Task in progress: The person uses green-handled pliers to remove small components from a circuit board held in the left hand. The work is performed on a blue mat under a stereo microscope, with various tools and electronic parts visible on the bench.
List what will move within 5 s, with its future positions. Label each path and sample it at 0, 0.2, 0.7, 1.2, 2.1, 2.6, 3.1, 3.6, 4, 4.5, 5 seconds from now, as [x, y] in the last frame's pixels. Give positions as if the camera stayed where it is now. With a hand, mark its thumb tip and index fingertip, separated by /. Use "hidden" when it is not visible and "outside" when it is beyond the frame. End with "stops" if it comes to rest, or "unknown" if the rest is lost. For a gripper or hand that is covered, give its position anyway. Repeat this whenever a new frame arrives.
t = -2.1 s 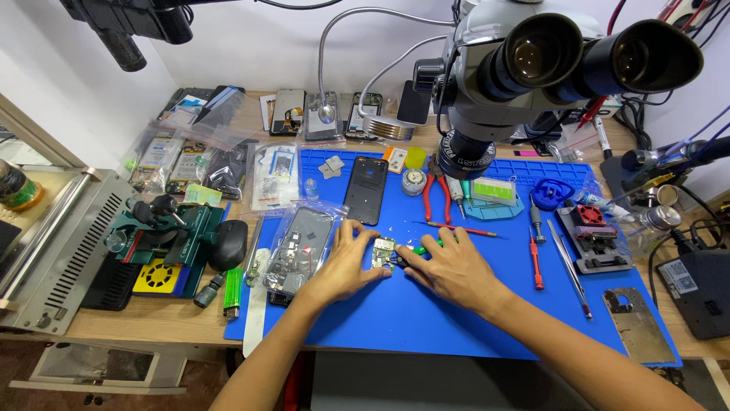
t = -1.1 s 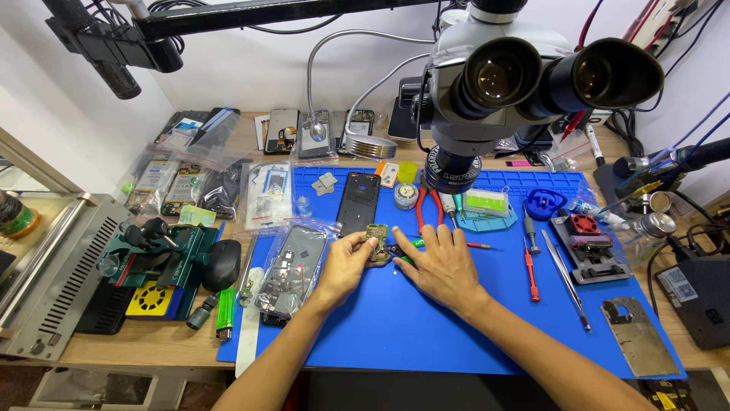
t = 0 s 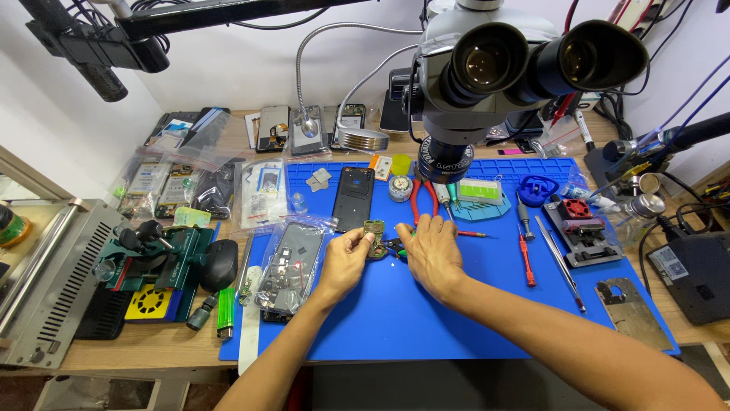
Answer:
small green circuit board: [375, 240] [376, 239] [375, 237] [375, 237] [375, 237] [375, 237] [376, 237] [375, 237] [374, 238] [363, 223] [365, 224]
green-handled pliers: [401, 248] [402, 247] [403, 243] [403, 243] [402, 244] [403, 242] [404, 243] [403, 242] [404, 242] [419, 233] [412, 234]
left hand: [373, 235]/[378, 233] [373, 235]/[379, 231] [374, 233]/[380, 229] [375, 233]/[380, 227] [376, 233]/[383, 226] [376, 232]/[384, 226] [377, 233]/[384, 226] [374, 234]/[380, 227] [372, 234]/[378, 227] [363, 225]/[362, 219] [367, 227]/[361, 216]
right hand: [416, 239]/[415, 237] [416, 237]/[416, 237] [414, 234]/[413, 227] [416, 236]/[414, 228] [414, 233]/[413, 232] [414, 231]/[416, 234] [417, 229]/[417, 233] [417, 228]/[416, 233] [417, 232]/[414, 232] [411, 243]/[422, 224] [407, 252]/[412, 224]

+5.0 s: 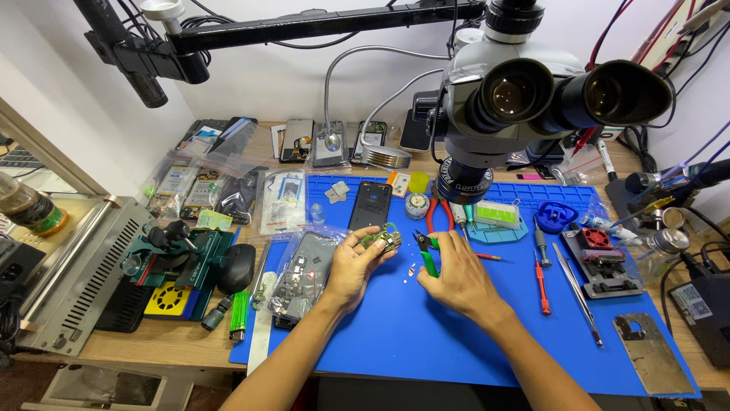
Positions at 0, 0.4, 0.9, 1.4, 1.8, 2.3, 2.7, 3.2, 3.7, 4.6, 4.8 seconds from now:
small green circuit board: [382, 239] [389, 238] [393, 238] [392, 250] [392, 251] [394, 251] stops
green-handled pliers: [428, 251] [415, 257] [412, 258] [420, 268] [418, 268] [419, 267] [419, 267] [420, 267] [423, 267] stops
left hand: [384, 242]/[378, 230] [383, 240]/[386, 226] [386, 244]/[390, 227] [382, 241]/[394, 228] [385, 244]/[391, 228] [390, 248]/[392, 228] [393, 251]/[394, 227] [395, 251]/[397, 230] [399, 258]/[399, 231] stops
right hand: [422, 269]/[429, 241] [405, 266]/[418, 246] [403, 266]/[415, 248] [411, 277]/[404, 255] [410, 280]/[402, 252] [409, 275]/[403, 247] [409, 277]/[404, 247] [409, 274]/[404, 252] [408, 277]/[410, 266] stops

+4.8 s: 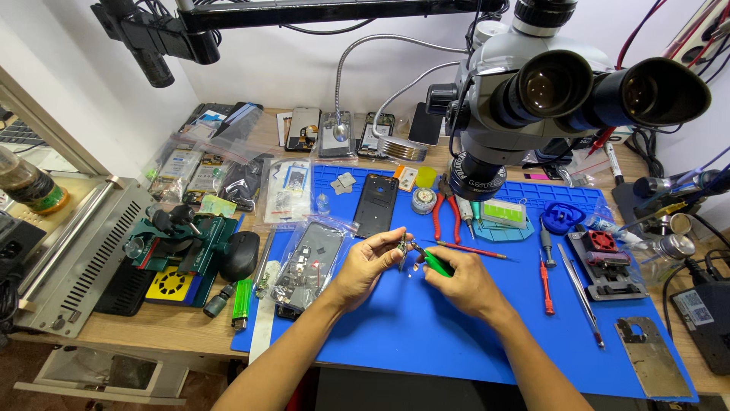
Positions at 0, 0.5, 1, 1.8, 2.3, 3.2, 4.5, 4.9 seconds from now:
small green circuit board: [405, 247] [389, 239] [390, 239] [393, 238] [392, 238] [395, 248] stops
green-handled pliers: [435, 263] [453, 270] [451, 271] [455, 275] [455, 272] [437, 257] stops
left hand: [403, 252]/[405, 229] [373, 222]/[399, 220] [370, 220]/[400, 223] [392, 238]/[391, 229] [397, 244]/[392, 233] [400, 249]/[400, 237] stops
right hand: [420, 272]/[417, 262] [441, 282]/[447, 266] [461, 286]/[442, 264] [449, 288]/[428, 264] [449, 285]/[443, 261] [427, 262]/[428, 240] stops

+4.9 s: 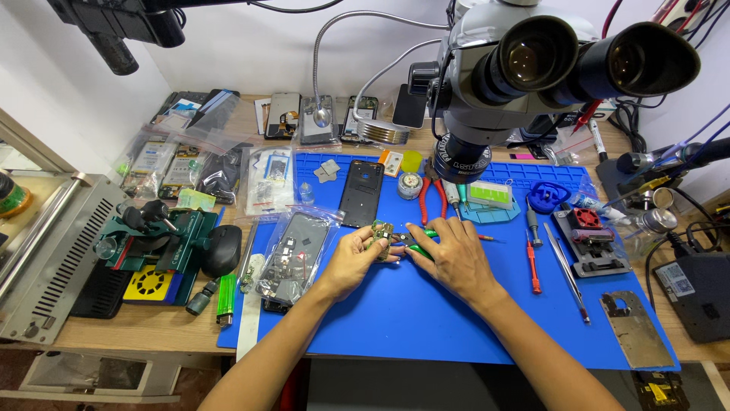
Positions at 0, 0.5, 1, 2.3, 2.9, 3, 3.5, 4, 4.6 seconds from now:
small green circuit board: [381, 237] [380, 235] [382, 236] [382, 235] [381, 233] [377, 232] [375, 229] [372, 222] [383, 215]
left hand: [389, 240]/[393, 225] [389, 239]/[391, 224] [390, 242]/[392, 225] [388, 241]/[391, 222] [388, 237]/[392, 223] [385, 234]/[387, 219] [376, 227]/[370, 213] [363, 219]/[370, 211] [376, 227]/[378, 208]
right hand: [411, 249]/[411, 227] [409, 248]/[410, 225] [409, 248]/[409, 225] [413, 249]/[404, 216] [414, 246]/[405, 217] [418, 243]/[412, 216] [414, 243]/[420, 219] [416, 241]/[419, 215] [403, 246]/[408, 221]

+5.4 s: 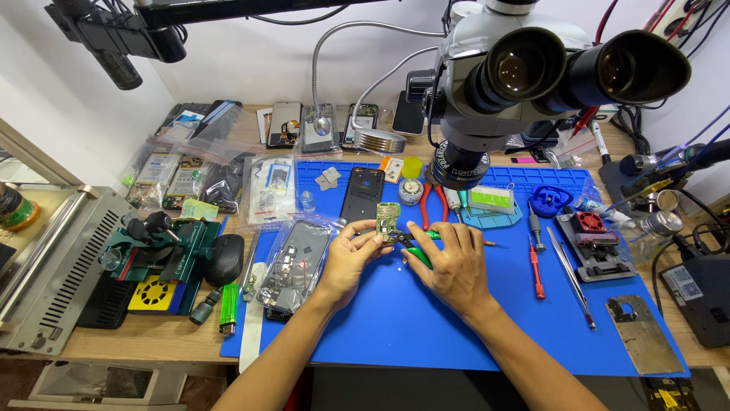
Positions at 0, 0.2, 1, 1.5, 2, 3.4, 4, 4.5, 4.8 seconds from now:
small green circuit board: [388, 221] [388, 222] [389, 223] [388, 225] [387, 226] [382, 221] [370, 224] [364, 223] [373, 233]
green-handled pliers: [417, 245] [418, 246] [418, 245] [416, 246] [412, 248] [412, 249] [397, 257] [420, 246] [418, 246]
left hand: [381, 238]/[377, 222] [382, 238]/[378, 223] [382, 237]/[382, 223] [382, 237]/[382, 223] [380, 239]/[380, 226] [380, 237]/[378, 225] [368, 229]/[372, 226] [371, 228]/[370, 224] [387, 239]/[378, 221]
right hand: [406, 250]/[412, 226] [409, 250]/[413, 226] [409, 248]/[413, 227] [407, 249]/[411, 229] [404, 252]/[411, 236] [402, 249]/[410, 233] [394, 261]/[396, 245] [406, 247]/[417, 226] [401, 249]/[413, 225]

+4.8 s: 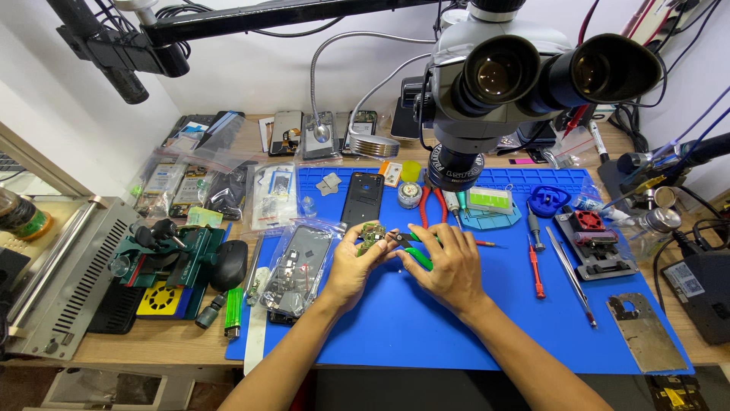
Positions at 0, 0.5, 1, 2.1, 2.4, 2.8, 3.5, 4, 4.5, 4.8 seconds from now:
small green circuit board: [373, 236] [382, 241] [383, 241] [379, 244] [381, 244] [384, 245] [389, 249] stops
green-handled pliers: [416, 248] [417, 251] [414, 248] [430, 247] stops
left hand: [386, 242]/[378, 224] [392, 248]/[392, 224] [389, 247]/[390, 224] [387, 251]/[392, 229] [387, 250]/[391, 229] [390, 251]/[394, 230] [395, 256]/[404, 236] stops
right hand: [400, 251]/[411, 228] [400, 253]/[407, 232] [400, 250]/[409, 232] [416, 252]/[421, 233] [410, 256]/[415, 235] [410, 255]/[415, 236] [423, 254]/[417, 256] [417, 259]/[420, 239] [412, 256]/[417, 237] [414, 258]/[418, 245]

